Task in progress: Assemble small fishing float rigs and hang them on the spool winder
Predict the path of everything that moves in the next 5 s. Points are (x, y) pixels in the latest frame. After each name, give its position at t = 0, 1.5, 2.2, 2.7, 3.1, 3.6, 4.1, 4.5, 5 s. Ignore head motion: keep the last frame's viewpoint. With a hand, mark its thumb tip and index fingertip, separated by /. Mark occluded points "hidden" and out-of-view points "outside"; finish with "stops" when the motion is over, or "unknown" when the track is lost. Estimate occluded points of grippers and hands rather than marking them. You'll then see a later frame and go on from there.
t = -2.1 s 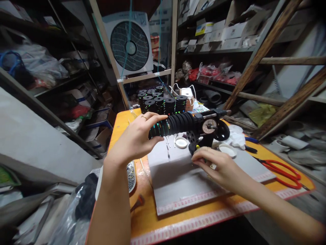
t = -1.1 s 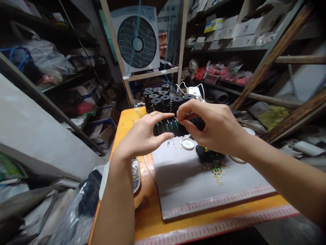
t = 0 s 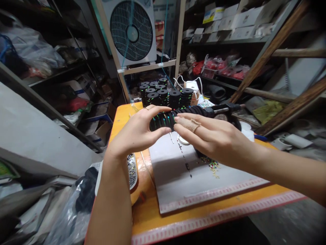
row of black foam spools on the winder shaft: (170, 119) (165, 122) (163, 122) (163, 122) (163, 121) (171, 123) (172, 121) (170, 117) (171, 121)
left hand: (170, 129)/(173, 110) (165, 133)/(165, 113) (164, 133)/(163, 114) (165, 133)/(164, 114) (165, 134)/(163, 113) (162, 114)/(166, 109) (166, 135)/(169, 112) (164, 135)/(169, 111) (167, 139)/(164, 104)
right hand: (189, 134)/(175, 131) (173, 113)/(169, 116) (168, 115)/(166, 118) (171, 118)/(167, 124) (179, 132)/(167, 123) (175, 107)/(176, 119) (176, 94)/(171, 96) (178, 135)/(170, 140) (162, 90)/(169, 89)

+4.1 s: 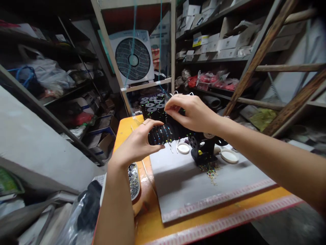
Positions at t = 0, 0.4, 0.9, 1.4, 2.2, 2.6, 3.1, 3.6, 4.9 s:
left hand: (163, 145)/(165, 125) (162, 145)/(165, 125) (164, 148)/(161, 120) (166, 147)/(163, 122) (165, 147)/(165, 124) (165, 147)/(163, 121) (163, 143)/(163, 121) (169, 142)/(166, 126) (165, 142)/(165, 124)
right hand: (169, 112)/(166, 112) (173, 145)/(167, 149) (158, 110)/(164, 109) (165, 117)/(168, 116) (172, 116)/(175, 116) (166, 126)/(167, 127) (186, 146)/(174, 144) (176, 120)/(171, 125) (199, 162)/(197, 164)

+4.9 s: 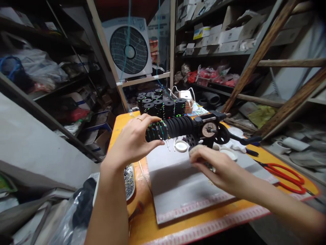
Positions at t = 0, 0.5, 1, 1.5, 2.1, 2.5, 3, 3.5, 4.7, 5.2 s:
row of black foam spools on the winder shaft: (169, 129) (164, 130) (163, 130) (161, 132) (167, 129) stops
long wooden stick with green float pieces: (141, 168) (141, 168) (141, 168) (141, 168) (141, 168) (141, 168) (141, 168) (141, 168) (178, 186) (194, 187)
left hand: (161, 141)/(161, 122) (162, 140)/(162, 122) (162, 141)/(161, 121) (161, 141)/(160, 124) (161, 141)/(159, 123) (155, 156)/(155, 128) outside (136, 152)/(133, 149) (159, 201)/(157, 187) (156, 190)/(159, 184)
right hand: (196, 162)/(194, 165) (173, 120)/(170, 119) (171, 123)/(171, 124) (171, 127)/(166, 133) (190, 150)/(169, 144) (227, 179)/(228, 160) (175, 238)/(161, 233) (180, 220)/(170, 210) (206, 193)/(195, 186) (209, 195)/(193, 179)

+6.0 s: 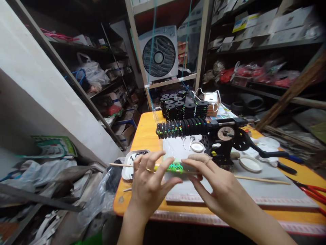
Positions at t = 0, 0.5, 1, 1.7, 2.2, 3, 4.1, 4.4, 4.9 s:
long wooden stick with green float pieces: (191, 173) (193, 172) (193, 172) (195, 173) (192, 171) (190, 171) (179, 170) (172, 165) (155, 151)
bunch of small green float pieces: hidden hidden hidden hidden hidden hidden hidden (182, 165) (190, 171)
left hand: (179, 176)/(173, 160) (176, 172)/(177, 167) (171, 169)/(175, 167) (169, 170)/(175, 170) (168, 170)/(174, 171) (168, 170)/(173, 169) (161, 169)/(169, 164) (151, 159)/(156, 158) (148, 139)/(148, 137)
right hand: (196, 174)/(184, 163) (200, 176)/(184, 165) (199, 176)/(185, 163) (198, 176)/(190, 168) (192, 173)/(181, 166) (186, 174)/(176, 165) (176, 172)/(170, 165) (188, 172)/(184, 170) (198, 175)/(192, 174)

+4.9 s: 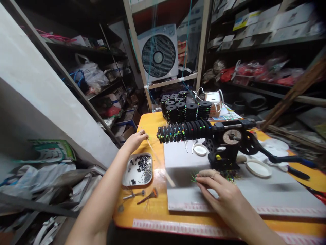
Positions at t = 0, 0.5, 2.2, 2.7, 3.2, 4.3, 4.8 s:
bunch of small green float pieces: (195, 178) (192, 178) hidden (196, 189) (200, 173) (201, 166) (200, 171)
left hand: (148, 142)/(148, 139) (155, 148)/(156, 144) unknown

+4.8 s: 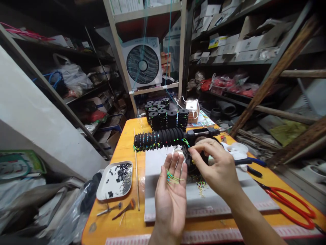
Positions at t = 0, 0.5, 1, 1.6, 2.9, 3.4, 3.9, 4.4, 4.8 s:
bunch of small green float pieces: (172, 178) (166, 177) (167, 182) (163, 181) (157, 185) (158, 186) (158, 186) (160, 186) (155, 186)
left hand: (165, 166)/(170, 156) (157, 167)/(163, 156) (161, 169)/(171, 158) (155, 168)/(159, 155) (151, 172)/(155, 158) (151, 174)/(155, 160) (151, 172)/(155, 158) (155, 173)/(163, 158) (148, 172)/(150, 158)
right hand: (192, 150)/(192, 156) (189, 150)/(190, 155) (176, 182)/(175, 183) (184, 148)/(185, 151) (183, 149)/(183, 151) (182, 149)/(184, 153) (183, 155)/(183, 156) (171, 187)/(167, 191) (174, 169)/(174, 174)

